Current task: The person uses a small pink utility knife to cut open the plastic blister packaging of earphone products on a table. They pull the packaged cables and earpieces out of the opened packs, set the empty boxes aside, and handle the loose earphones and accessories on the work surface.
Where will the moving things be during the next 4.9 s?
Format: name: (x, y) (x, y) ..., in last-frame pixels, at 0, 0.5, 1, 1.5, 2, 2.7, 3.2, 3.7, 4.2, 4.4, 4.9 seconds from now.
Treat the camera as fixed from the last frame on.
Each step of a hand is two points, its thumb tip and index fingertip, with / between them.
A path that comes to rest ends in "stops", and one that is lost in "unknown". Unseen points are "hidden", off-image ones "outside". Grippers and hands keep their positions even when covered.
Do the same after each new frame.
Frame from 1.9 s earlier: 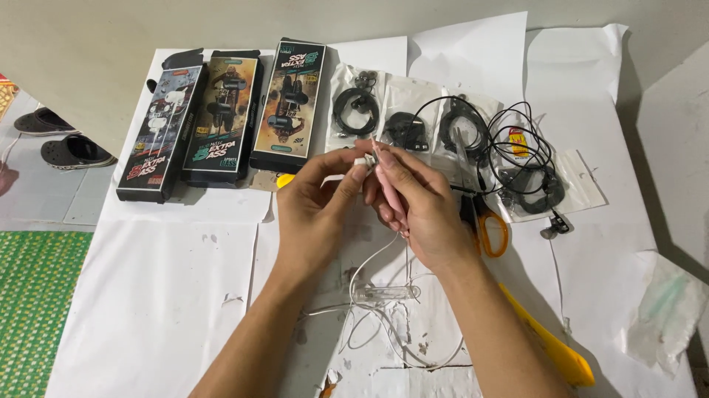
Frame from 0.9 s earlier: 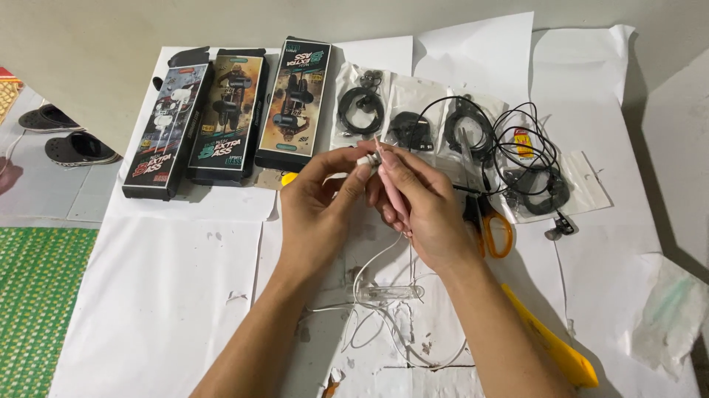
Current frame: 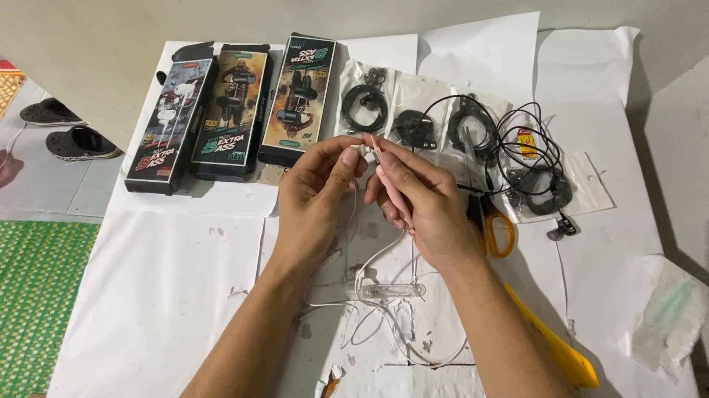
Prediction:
left hand: (354, 153)/(360, 140) (353, 153)/(362, 142) (356, 154)/(364, 144) (354, 154)/(361, 144) (356, 156)/(364, 147) (369, 164)/(360, 137) (369, 159)/(367, 138) (385, 174)/(373, 146) (378, 170)/(373, 152) (378, 168)/(375, 150) (378, 169)/(379, 140)

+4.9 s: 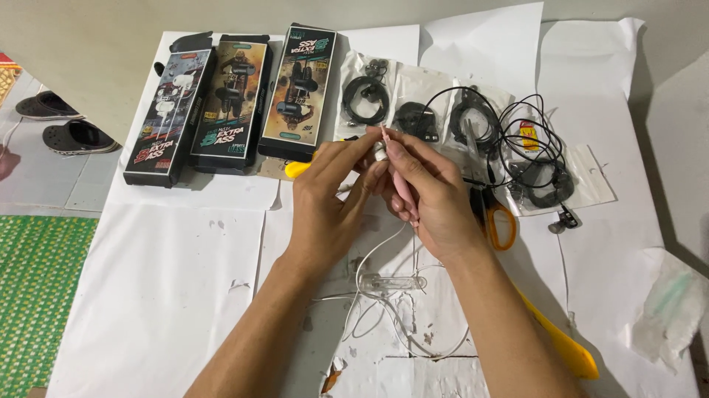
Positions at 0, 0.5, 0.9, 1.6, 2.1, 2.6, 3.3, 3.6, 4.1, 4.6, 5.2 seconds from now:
small pink utility knife: (399, 181) (396, 181) (399, 181) (418, 162) (398, 189) (394, 186) (391, 188) (380, 150) (379, 155) (406, 139) (382, 159)
left hand: (380, 162)/(381, 133) (363, 150)/(363, 121) (341, 154)/(350, 116) (372, 240)/(368, 239) (355, 174)/(364, 168) (366, 176)/(370, 157) (360, 166)/(364, 164) (359, 168)/(362, 171) (367, 177)/(364, 154) (364, 196)/(363, 200) (371, 188)/(371, 185)
right hand: (398, 147)/(381, 134) (393, 146)/(376, 131) (393, 144)/(373, 129) (431, 126)/(396, 121) (397, 156)/(380, 128) (384, 156)/(374, 128) (379, 170)/(377, 120) (385, 162)/(396, 117) (385, 167)/(398, 115) (405, 150)/(424, 104) (383, 169)/(417, 98)

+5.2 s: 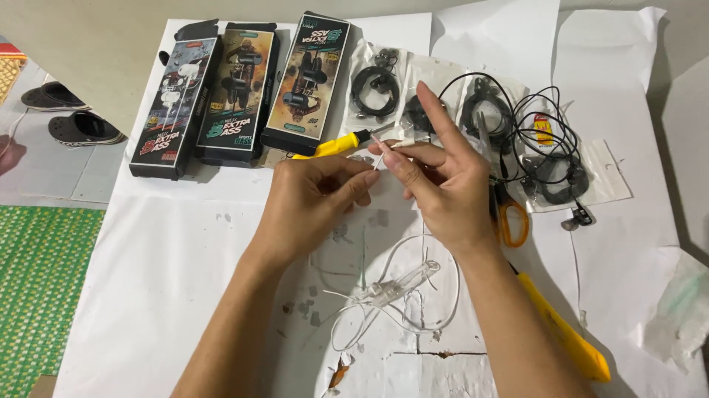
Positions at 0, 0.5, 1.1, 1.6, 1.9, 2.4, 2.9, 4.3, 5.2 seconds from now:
small pink utility knife: (385, 150) (383, 152) (388, 149) (382, 154) (376, 157) (392, 145) (390, 231) (595, 207) (612, 195)
white wired earphones: (363, 265) (359, 266) (362, 266) (362, 265) (361, 266) (361, 270) (307, 243) (320, 213) (320, 226)
left hand: (374, 180)/(374, 178) (371, 180)/(374, 183) (369, 184)/(382, 168) (372, 176)/(373, 185) (369, 168)/(373, 186) (344, 157)/(354, 156) (100, 106)/(118, 101) (51, 121)/(62, 114) (66, 122)/(86, 120)
right hand: (387, 161)/(423, 86) (384, 165)/(401, 106) (391, 159)/(395, 117) (385, 167)/(383, 129) (380, 171)/(378, 125) (395, 158)/(394, 122) (378, 252)/(376, 224) (665, 128)/(649, 158) (659, 121)/(641, 113)

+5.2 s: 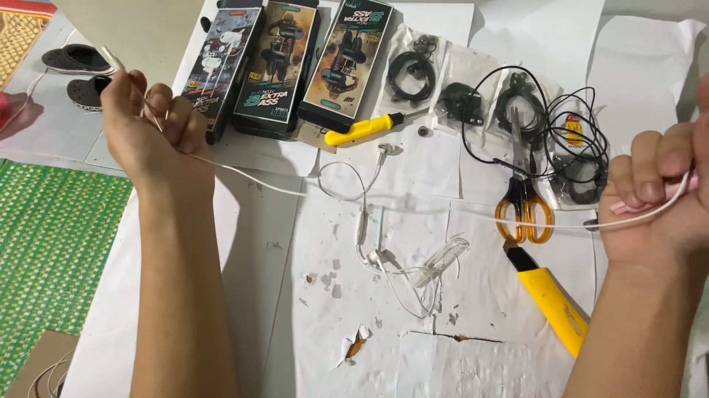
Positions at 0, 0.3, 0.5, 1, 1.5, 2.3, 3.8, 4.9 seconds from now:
small pink utility knife: (656, 196) (652, 195) (661, 181) (646, 177) (634, 176) (576, 170) (484, 187) (413, 227)
white wired earphones: (363, 202) (363, 207) (366, 208) (365, 202) (365, 205) (373, 214) (385, 215) (337, 188)
left hand: (116, 77)/(135, 77) (167, 66)/(184, 86) (198, 65)/(212, 94) (212, 69)/(227, 89) (224, 75)/(238, 81) (291, 106)/(285, 119) (426, 163)/(435, 149) (68, 60)/(83, 52)
right hand: outside/(698, 116) outside/(682, 119) (689, 127)/(661, 134) (652, 128)/(626, 124) (633, 137)/(608, 136) (518, 167)/(509, 156) (442, 188)/(481, 216) (377, 234)/(395, 232)

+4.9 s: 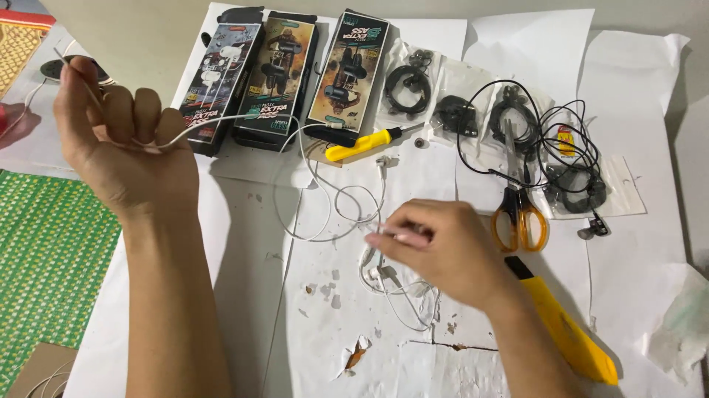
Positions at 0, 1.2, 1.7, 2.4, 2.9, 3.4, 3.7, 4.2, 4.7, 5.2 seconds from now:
small pink utility knife: (408, 237) (514, 182) (498, 187) (486, 191) (461, 184) (442, 209) (430, 222) stops
white wired earphones: (332, 199) (417, 178) (423, 180) (421, 179) (388, 176) (375, 189) (370, 190) (369, 194) (359, 177) (375, 183)
large yellow utility knife: (562, 326) (562, 326) (562, 326) (562, 326) (562, 326) (562, 326) (562, 326) (560, 318) (455, 187) (457, 188)
left hand: (68, 79)/(82, 71) (409, 180)/(417, 181) (426, 185)/(435, 169) (437, 188)/(441, 182) (407, 186)/(425, 185) (389, 189)/(414, 177) (380, 182)/(390, 182) (375, 171)/(376, 206) (404, 170)/(414, 196) (414, 185)/(419, 178)
right hand: (372, 244)/(389, 241) (482, 188)/(456, 183) (470, 195)/(453, 192) (459, 201)/(437, 191) (450, 195)/(448, 166) (448, 211)/(453, 148) (540, 262)/(559, 217) (536, 325)/(541, 275) (434, 188)/(434, 125) (424, 193)/(418, 152)

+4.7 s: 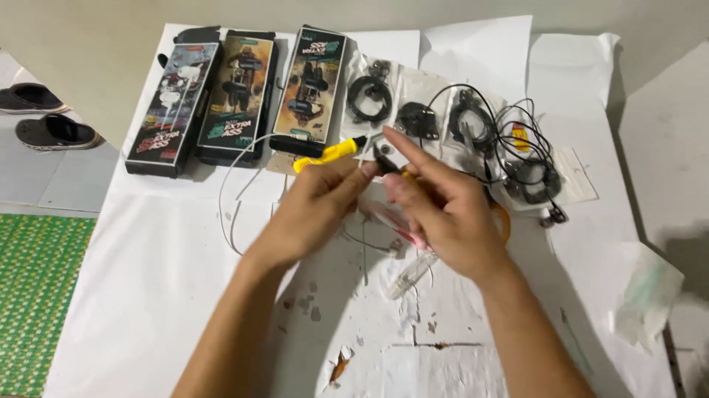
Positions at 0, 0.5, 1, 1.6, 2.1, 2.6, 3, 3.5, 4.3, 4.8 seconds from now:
white wired earphones: (327, 182) (342, 187) (348, 178) (348, 179) (346, 184) (349, 182) (351, 181) stops
large yellow utility knife: (411, 184) (425, 172) (432, 173) (433, 174) (436, 172) stops
left hand: (368, 173)/(380, 197) (379, 187)/(384, 180) (377, 172)/(383, 164) (379, 176)/(382, 163) (379, 174)/(380, 161) (381, 179)/(393, 176) (387, 185)/(388, 174) (388, 182)/(382, 182) (386, 182)/(394, 171) (392, 186)/(396, 174)
right hand: (396, 188)/(392, 129) (388, 194)/(380, 155) (395, 196)/(387, 155) (396, 197)/(384, 160) (398, 196)/(387, 159) (409, 203)/(396, 164) stops

